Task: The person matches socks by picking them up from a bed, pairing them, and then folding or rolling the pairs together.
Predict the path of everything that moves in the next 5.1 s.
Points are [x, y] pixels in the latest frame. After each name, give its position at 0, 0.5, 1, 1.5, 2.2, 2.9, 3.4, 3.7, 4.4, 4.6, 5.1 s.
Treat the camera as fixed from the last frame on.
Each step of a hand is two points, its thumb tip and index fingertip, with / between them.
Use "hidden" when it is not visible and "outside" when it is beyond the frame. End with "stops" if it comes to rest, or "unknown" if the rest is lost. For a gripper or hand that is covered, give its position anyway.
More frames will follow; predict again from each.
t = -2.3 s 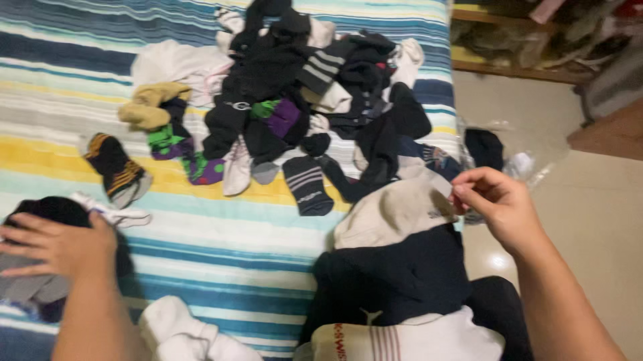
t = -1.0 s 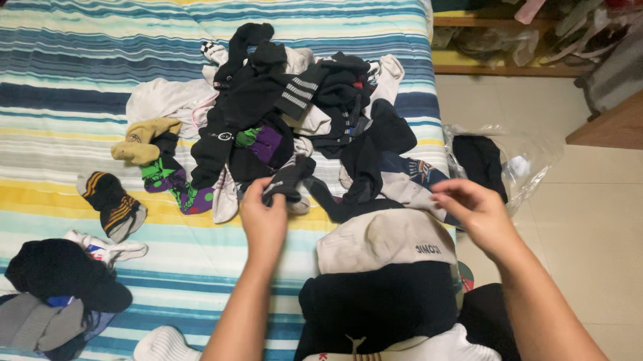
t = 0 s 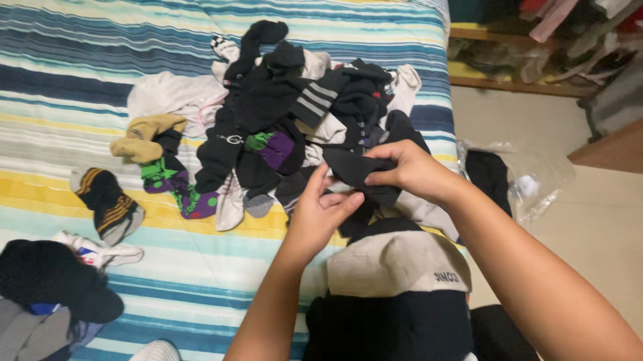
plain black short sock: [360, 172] [369, 164] [368, 174] stops
black sock with three white bands: [316, 98] [316, 98] [316, 98] [317, 91] [423, 150] [405, 250] [397, 253] [445, 210] [524, 266] [616, 360] [560, 269]
black sock with three white bands: [362, 130] [362, 130] [362, 130] [362, 130] [357, 134] [352, 136] [361, 107] [424, 131] [519, 251] [615, 345] [561, 269]
left hand: [351, 196]/[335, 165] [351, 215]/[352, 200] [318, 238]/[308, 221] [318, 136]/[298, 105] [435, 84]/[436, 63] [338, 151]/[321, 156] [330, 85]/[324, 77] [430, 87]/[409, 57] [509, 238]/[492, 206] [567, 282]/[497, 259] [489, 270]/[462, 262]
right hand: [368, 182]/[356, 168] [397, 173]/[398, 142] [425, 200]/[427, 198] [419, 198]/[417, 200] [418, 169]/[421, 129] [434, 198]/[423, 196] [374, 244]/[366, 212] [444, 206]/[443, 191] [517, 236]/[528, 202] [613, 303]/outside [559, 206]/[565, 228]

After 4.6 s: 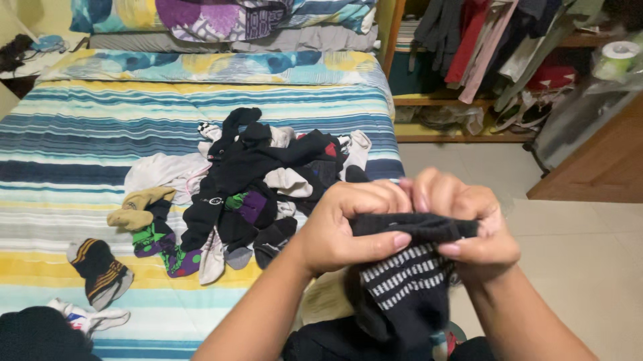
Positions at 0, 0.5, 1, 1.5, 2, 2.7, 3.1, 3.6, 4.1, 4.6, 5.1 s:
black sock with three white bands: [407, 276] [414, 244] [353, 236] [126, 312] [105, 332] outside outside stops
black sock with three white bands: [402, 266] [413, 244] [351, 236] [123, 312] [102, 333] outside outside stops
white sock with red stripes: [288, 182] [288, 182] [288, 182] [288, 182] [288, 182] [288, 182] [290, 178] [315, 202] [326, 190] [318, 200] [331, 241]
left hand: [403, 246]/[370, 242] [389, 260]/[368, 257] [352, 271]/[340, 261] [129, 297]/[123, 298] [118, 328]/[99, 315] [99, 322]/[35, 338] [285, 209]/[292, 183] [315, 188]/[312, 183] [299, 222]/[302, 215] [273, 207]/[269, 206] [273, 288]/[282, 281]
right hand: [436, 257]/[456, 248] [438, 211]/[445, 226] [380, 217]/[389, 241] [305, 288]/[317, 281] [332, 273]/[339, 276] [350, 256]/[357, 263] [371, 253]/[376, 260] [340, 233]/[350, 194] [361, 147]/[352, 146] [373, 172]/[370, 166] [404, 193]/[402, 187]

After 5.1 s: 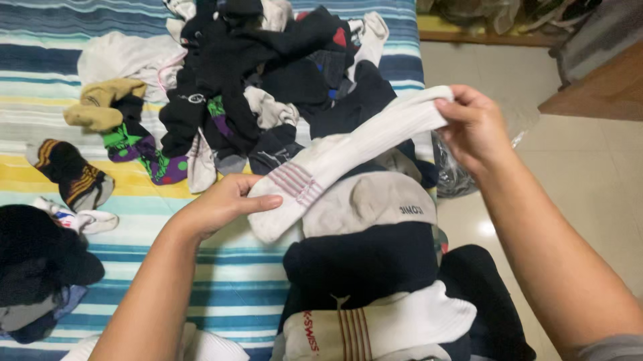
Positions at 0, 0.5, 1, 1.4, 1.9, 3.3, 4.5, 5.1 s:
white sock with red stripes: [347, 155] [440, 158] [445, 172] [434, 201] [442, 236] [271, 249] [155, 316] hidden
white K-Swiss sock with red stripes: [377, 326] [366, 309] [494, 316] [381, 110] [392, 207] [272, 248] [155, 316] hidden
small beige sock: [282, 189] [282, 189] [282, 189] [282, 189] hidden hidden [288, 178] [299, 163]
left hand: [278, 204]/[287, 196] [451, 351]/[449, 320] [476, 328]/[464, 312] [376, 62]/outside [444, 124]/[403, 151] [261, 244]/[249, 218] [285, 183]/[275, 173] [296, 137]/[290, 115]
right hand: [441, 102]/[439, 94] [542, 88]/[544, 68] [514, 115]/[501, 97] [490, 164]/[469, 66] [488, 221]/[505, 197] [305, 243]/[293, 223] [411, 219]/[405, 189] [350, 171]/[353, 170]

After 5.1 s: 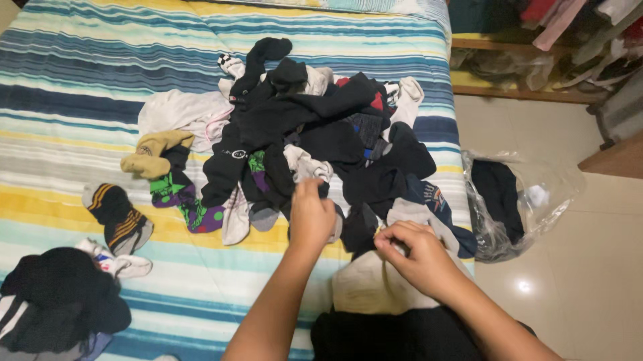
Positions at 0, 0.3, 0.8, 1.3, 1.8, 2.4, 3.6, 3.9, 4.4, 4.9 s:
off-white ankle sock: [306, 165] [306, 165] [313, 162] [436, 220] [435, 242] [396, 180] [506, 215] [525, 245] [541, 261] [537, 260]
off-white sock with white cuff: [318, 80] [318, 80] [318, 80] [318, 80] [318, 80] [318, 80] [422, 122] [447, 248] [412, 326] [412, 327]
left hand: [323, 202]/[319, 181] [279, 150]/[275, 151] [313, 172]/[300, 156] [396, 249]/[395, 204] [384, 288]/[372, 270] [328, 135]/[338, 127] [409, 112]/[424, 114] [436, 245]/[444, 206] [449, 285]/[497, 276] [449, 284]/[472, 269]
right hand: [378, 246]/[381, 243] [379, 235]/[382, 234] [388, 240]/[388, 236] [497, 217]/[484, 195] [505, 227]/[485, 202] [435, 171]/[426, 168] [544, 189]/[529, 166] [583, 236]/[564, 183] [558, 216]/[540, 205] [574, 246]/[556, 224]

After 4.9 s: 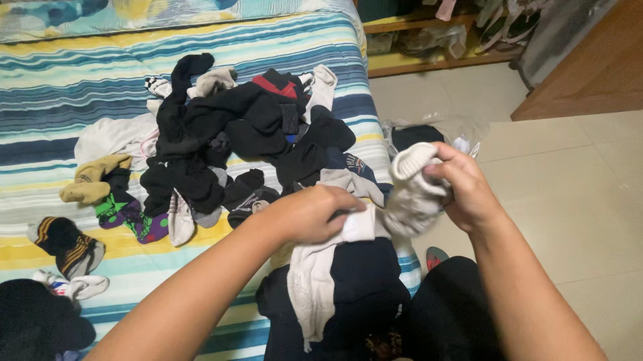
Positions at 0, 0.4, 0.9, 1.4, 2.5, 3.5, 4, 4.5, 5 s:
off-white ankle sock: [415, 191] [421, 206] [385, 229] [370, 243] [385, 255] [372, 213] [168, 258] [86, 286] [93, 293]
off-white sock with white cuff: [320, 266] [315, 259] [313, 244] [306, 250] [371, 237] [372, 213] [168, 258] [86, 286] [93, 293]
long black sock: [199, 186] [199, 186] [199, 186] [199, 186] [199, 186] [199, 186] [199, 186] [199, 186] [198, 172]
left hand: [347, 225]/[363, 209] [347, 219]/[346, 192] [338, 222]/[326, 193] [336, 211]/[327, 193] [376, 222]/[394, 228] [360, 243]/[337, 243] [167, 241]/[140, 255] [138, 275]/[93, 264] [194, 162]/[180, 140]
right hand: [432, 170]/[419, 157] [426, 176]/[409, 167] [401, 213]/[388, 194] [373, 226]/[367, 217] [399, 279]/[400, 265] [385, 183]/[396, 198] [292, 223]/[285, 211] [354, 196]/[350, 193] [360, 191]/[357, 187]

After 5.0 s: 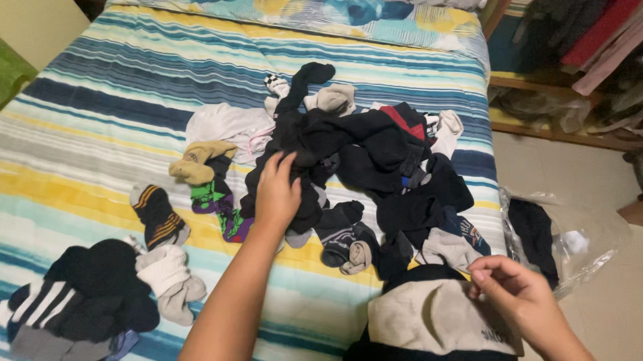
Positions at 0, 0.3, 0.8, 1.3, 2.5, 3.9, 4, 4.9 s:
long black sock: [299, 196] [293, 172] [403, 231] [428, 258] [402, 215] hidden hidden hidden
plain black crew sock: hidden hidden hidden hidden [324, 186] [431, 228] [410, 226] [394, 220]
black sock with round white logo: [255, 194] [255, 194] [255, 194] [255, 194] [255, 194] [255, 194] [255, 194] [236, 147]
left hand: [297, 182]/[291, 157] [276, 124]/[271, 129] [391, 183]/[380, 175] [313, 237]/[330, 238] [323, 186]/[309, 173] [370, 245]/[360, 230] [358, 233]/[343, 218] [237, 128]/[230, 135]
right hand: [480, 279]/[475, 272] [473, 273]/[467, 265] [439, 284]/[427, 270] [558, 265]/[552, 250] [433, 208]/[426, 191] [518, 213]/[507, 202] [486, 222]/[485, 207] [434, 239]/[435, 233]

